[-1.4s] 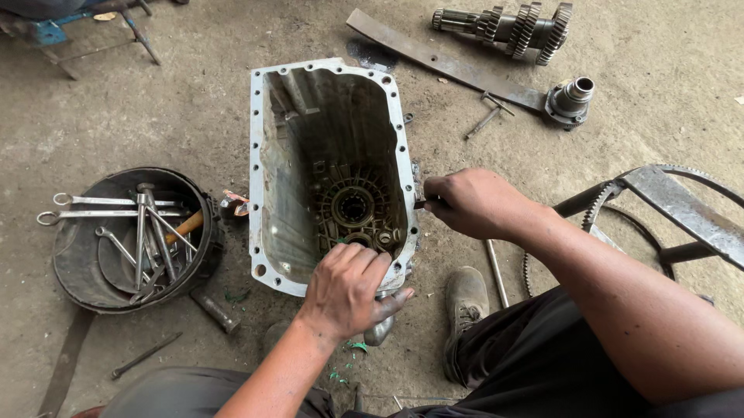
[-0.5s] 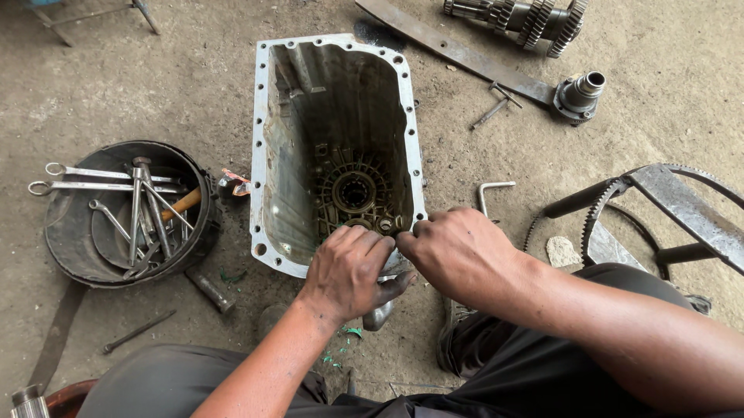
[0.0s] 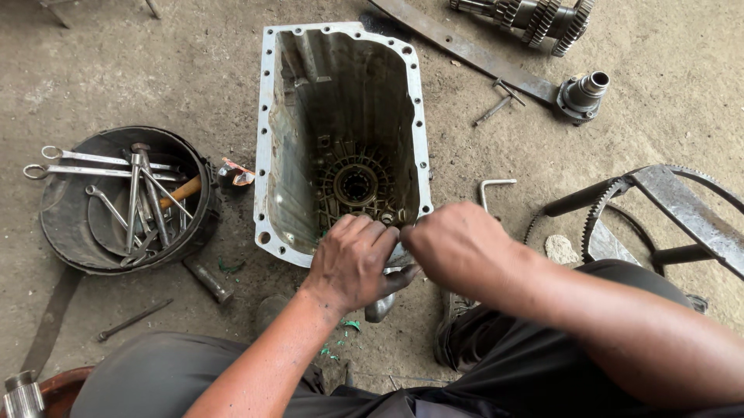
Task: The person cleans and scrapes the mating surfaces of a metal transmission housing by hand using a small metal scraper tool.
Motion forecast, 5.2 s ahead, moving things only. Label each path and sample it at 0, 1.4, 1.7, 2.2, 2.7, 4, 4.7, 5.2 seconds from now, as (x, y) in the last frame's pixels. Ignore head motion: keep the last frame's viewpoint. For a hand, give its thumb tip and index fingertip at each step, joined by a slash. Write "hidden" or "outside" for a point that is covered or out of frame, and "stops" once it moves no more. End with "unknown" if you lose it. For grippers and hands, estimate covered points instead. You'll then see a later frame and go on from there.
small metal scraper blade: hidden (443, 192) (442, 169) (427, 163) (428, 177) (430, 206) (430, 210) (429, 174)
right hand: (431, 239)/(437, 248) (448, 197)/(450, 203) (459, 175)/(448, 172) (428, 157)/(432, 162) (429, 176)/(437, 184) (434, 195)/(435, 203) (431, 203)/(439, 207) (439, 176)/(439, 181)

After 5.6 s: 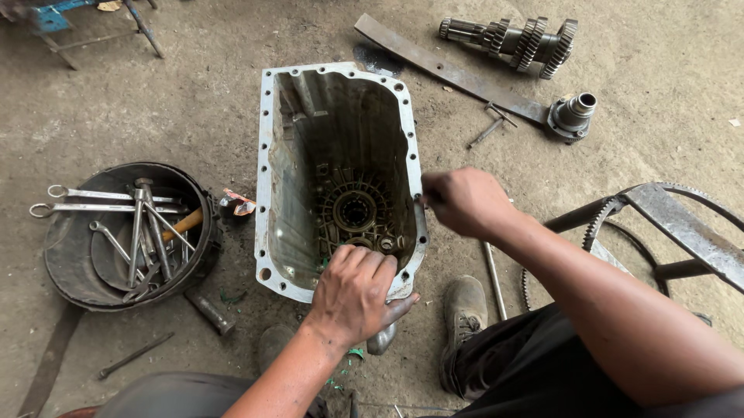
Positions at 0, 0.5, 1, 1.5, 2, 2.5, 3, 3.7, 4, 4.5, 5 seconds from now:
small metal scraper blade: (423, 200) (426, 193) (426, 193) (431, 206) (435, 234) (439, 231) (441, 224) (443, 221) (439, 221) (441, 228) (436, 243)
left hand: (421, 296)/(388, 264) (421, 298)/(390, 266) (420, 296)/(387, 267) (422, 296)/(389, 264) (423, 297)/(392, 262) (435, 282)/(404, 252) (435, 286)/(405, 253) (435, 283)/(405, 257) (435, 282)/(405, 249) stops
right hand: (423, 189)/(423, 196) (427, 186)/(441, 192) (428, 192)/(438, 192) (428, 205)/(441, 207) (445, 225)/(450, 234) (438, 228)/(453, 227) (444, 225)/(456, 226) (447, 223)/(458, 225) (446, 226)/(460, 229) (444, 234)/(458, 236) (441, 252)/(455, 256)

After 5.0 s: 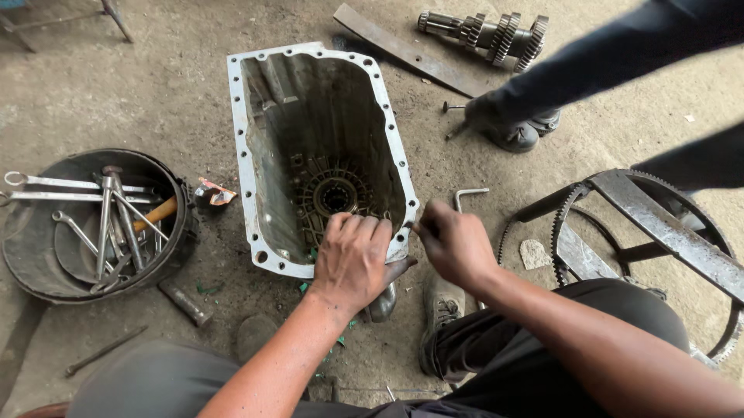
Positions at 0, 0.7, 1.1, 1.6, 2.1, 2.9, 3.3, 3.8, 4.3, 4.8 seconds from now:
small metal scraper blade: (414, 226) (418, 237) (407, 258) (406, 258) (406, 247) (400, 245) hidden hidden hidden hidden
left hand: (407, 264)/(385, 229) (427, 285)/(401, 217) (421, 301)/(404, 218) (421, 291)/(395, 215) (418, 283)/(395, 211) (418, 287)/(394, 213) (416, 290)/(389, 212) (415, 290)/(387, 210) stops
right hand: (419, 235)/(432, 239) (417, 237)/(426, 236) (412, 252)/(422, 250) (411, 260)/(424, 261) (412, 245)/(419, 244) (400, 242)/(413, 238) (408, 252)/(412, 247) (408, 252)/(411, 246) (402, 246)/(407, 247) (397, 248)/(402, 249)

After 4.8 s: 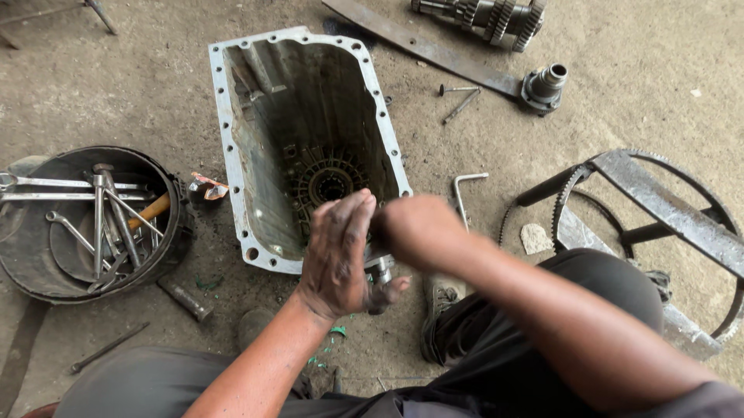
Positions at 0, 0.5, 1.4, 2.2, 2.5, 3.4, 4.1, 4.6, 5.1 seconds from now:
small metal scraper blade: hidden hidden (375, 242) (377, 226) (374, 229) (405, 207) (411, 207) (409, 203) (412, 192)
left hand: (407, 287)/(370, 200) (406, 289)/(371, 200) (326, 284)/(314, 228) (360, 291)/(343, 220) (367, 232)/(359, 237) (379, 208)/(373, 212) (383, 201)/(383, 210) (379, 193)/(383, 203) (377, 193)/(387, 196)
right hand: (390, 239)/(395, 239) (391, 241)/(398, 246) (382, 237)/(389, 232) (378, 215)/(372, 217) (381, 237)/(387, 219) (425, 206)/(436, 207) (435, 202)/(429, 204) (438, 202)/(435, 206) (428, 190)/(434, 192)

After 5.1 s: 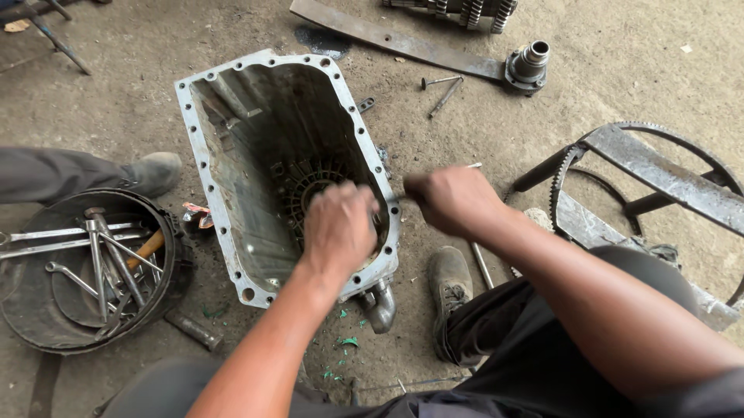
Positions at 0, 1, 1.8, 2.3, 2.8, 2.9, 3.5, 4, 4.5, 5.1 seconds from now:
small metal scraper blade: (394, 200) (391, 165) (397, 180) (398, 237) (398, 238) (400, 242) (401, 238) (397, 219) (397, 217) (392, 226)
left hand: (358, 205)/(369, 207) (368, 168)/(369, 172) (366, 180)/(376, 185) (375, 229)/(375, 238) (368, 231)/(377, 237) (369, 238)/(375, 244) (377, 229)/(374, 240) (361, 213)/(373, 215) (363, 212)/(370, 215) (360, 216)/(364, 224)
right hand: (411, 196)/(418, 197) (419, 158)/(417, 165) (432, 178)/(421, 179) (446, 240)/(429, 237) (439, 243)/(419, 238) (448, 241)/(428, 237) (436, 252)/(431, 243) (433, 226)/(432, 223) (430, 228)/(424, 225) (430, 236)/(426, 238)

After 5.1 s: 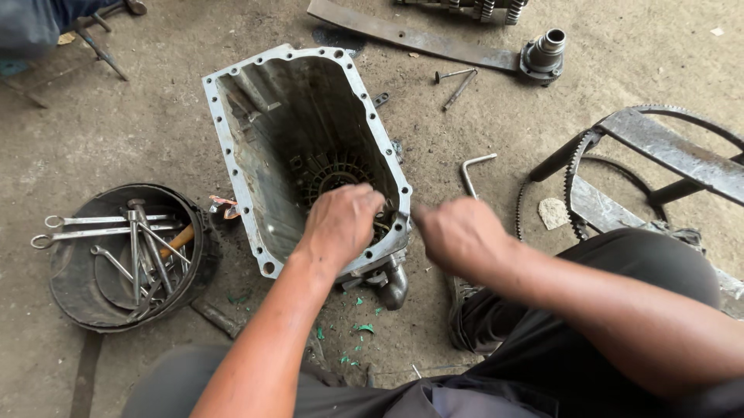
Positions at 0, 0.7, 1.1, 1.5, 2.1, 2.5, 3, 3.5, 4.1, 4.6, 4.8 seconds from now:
small metal scraper blade: (400, 212) (390, 222) (353, 258) (368, 259) (363, 261) (349, 272) (346, 268) (362, 263) (364, 261) (369, 252) (356, 265)
left hand: (368, 201)/(372, 210) (363, 211)/(370, 216) (320, 244)/(343, 242) (331, 239)/(354, 241) (327, 243)/(345, 248) (318, 252)/(334, 256) (316, 249)/(337, 253) (334, 243)/(350, 247) (335, 245)/(344, 247) (339, 236)/(351, 239) (326, 249)/(334, 253)
right hand: (438, 222)/(435, 225) (425, 243)/(424, 232) (384, 291)/(387, 281) (395, 287)/(398, 275) (386, 290)/(393, 282) (386, 297)/(388, 289) (380, 301)/(380, 289) (392, 297)/(397, 288) (398, 290)/(397, 275) (407, 285)/(406, 272) (390, 297)/(389, 283)

